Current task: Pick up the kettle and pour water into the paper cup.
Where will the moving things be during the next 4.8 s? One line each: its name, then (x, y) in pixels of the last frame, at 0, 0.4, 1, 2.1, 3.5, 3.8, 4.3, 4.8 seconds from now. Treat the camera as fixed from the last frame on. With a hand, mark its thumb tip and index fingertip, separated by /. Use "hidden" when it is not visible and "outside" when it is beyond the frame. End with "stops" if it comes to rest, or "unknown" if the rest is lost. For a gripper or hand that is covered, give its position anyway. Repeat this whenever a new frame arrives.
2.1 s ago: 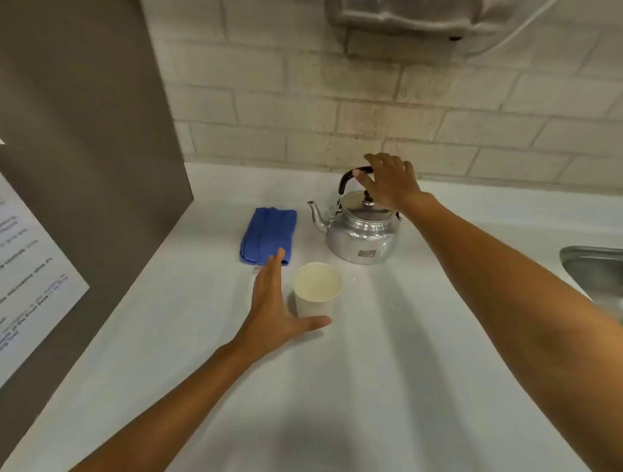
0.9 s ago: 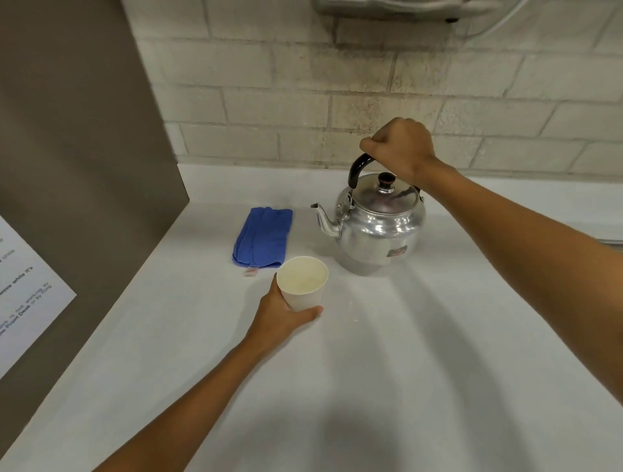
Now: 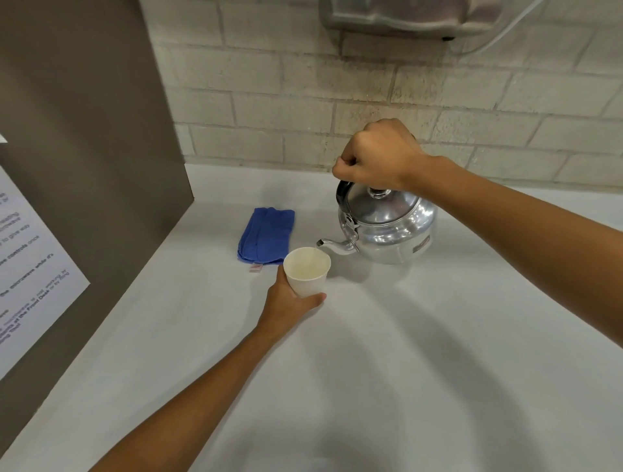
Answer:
silver kettle with black handle: (387, 221) (388, 215) (384, 212) (395, 201) (399, 194) (400, 193) (399, 201) (392, 229)
right hand: (345, 157)/(373, 166) (344, 159)/(368, 164) (331, 165)/(357, 166) (336, 159)/(364, 158) (338, 150)/(367, 150) (340, 149)/(367, 149) (343, 158)/(369, 161) (364, 158)/(390, 171)

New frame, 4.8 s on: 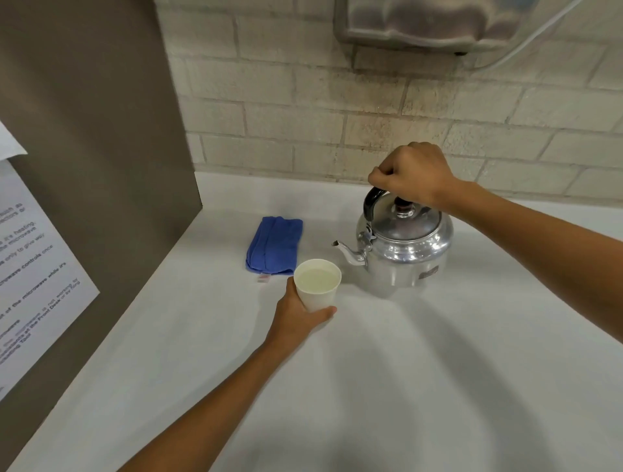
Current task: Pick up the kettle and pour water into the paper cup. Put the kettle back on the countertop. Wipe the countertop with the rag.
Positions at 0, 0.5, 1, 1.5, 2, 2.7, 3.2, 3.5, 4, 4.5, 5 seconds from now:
silver kettle with black handle: (404, 243) (370, 237) stops
blue rag: (274, 245) (274, 245) (274, 245) (274, 245) (274, 245) (266, 280) (245, 290) (254, 296) (248, 326) (231, 362) (260, 393)
left hand: (336, 308)/(303, 273) (337, 309)/(308, 275) (337, 309)/(306, 275) (284, 312)/(271, 266) (290, 235)/(284, 219) (284, 273)/(292, 252) (265, 282)/(269, 261) (281, 293)/(274, 265) (271, 314)/(271, 287) (257, 349)/(257, 317) (290, 379)/(286, 342)
right hand: (377, 171)/(404, 185) (374, 163)/(384, 179) (364, 174)/(374, 187) (385, 224)/(408, 215) (351, 305)/(376, 284) stops

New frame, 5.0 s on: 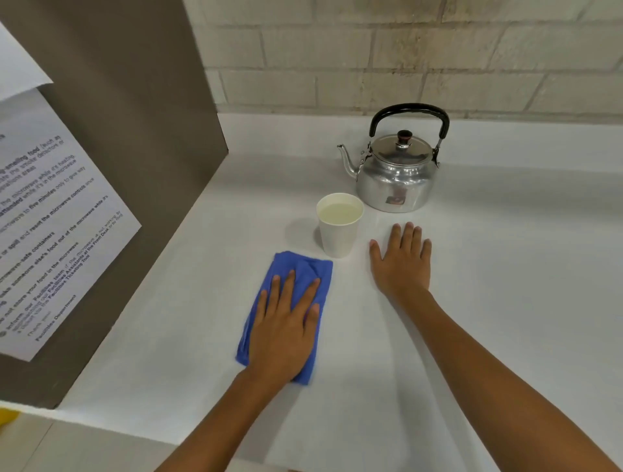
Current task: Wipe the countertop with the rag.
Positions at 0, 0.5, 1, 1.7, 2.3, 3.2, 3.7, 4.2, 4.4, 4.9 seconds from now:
blue rag: (287, 315) (315, 324) (334, 315) (343, 325) (414, 288) (424, 267) (414, 294) (362, 325) (334, 317) (339, 320)
left hand: (313, 304)/(310, 271) (344, 314)/(341, 286) (360, 302)/(356, 269) (292, 257)/(286, 234) (293, 258)/(287, 232) (293, 257)/(287, 231) (293, 257)/(287, 233) (293, 257)/(286, 232) (292, 256)/(284, 232) (367, 297)/(341, 258)
right hand: (376, 243)/(401, 225) (376, 243)/(401, 224) (378, 243)/(401, 225) (326, 315)/(335, 290) (401, 279)/(399, 249) (410, 258)/(404, 233) (396, 285)/(394, 256) (345, 319)/(345, 291) (310, 307)/(309, 273) (392, 251)/(398, 229)

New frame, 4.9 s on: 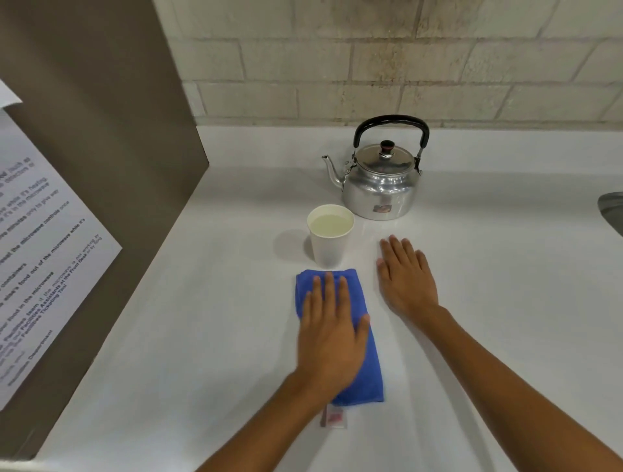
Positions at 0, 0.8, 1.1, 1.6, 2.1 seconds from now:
blue rag: (338, 334) (274, 302) (257, 247) (254, 222) (280, 204)
left hand: (363, 308)/(336, 270) (299, 288)/(299, 260) (277, 233)/(269, 214) (273, 210)/(268, 195) (298, 193)/(296, 180)

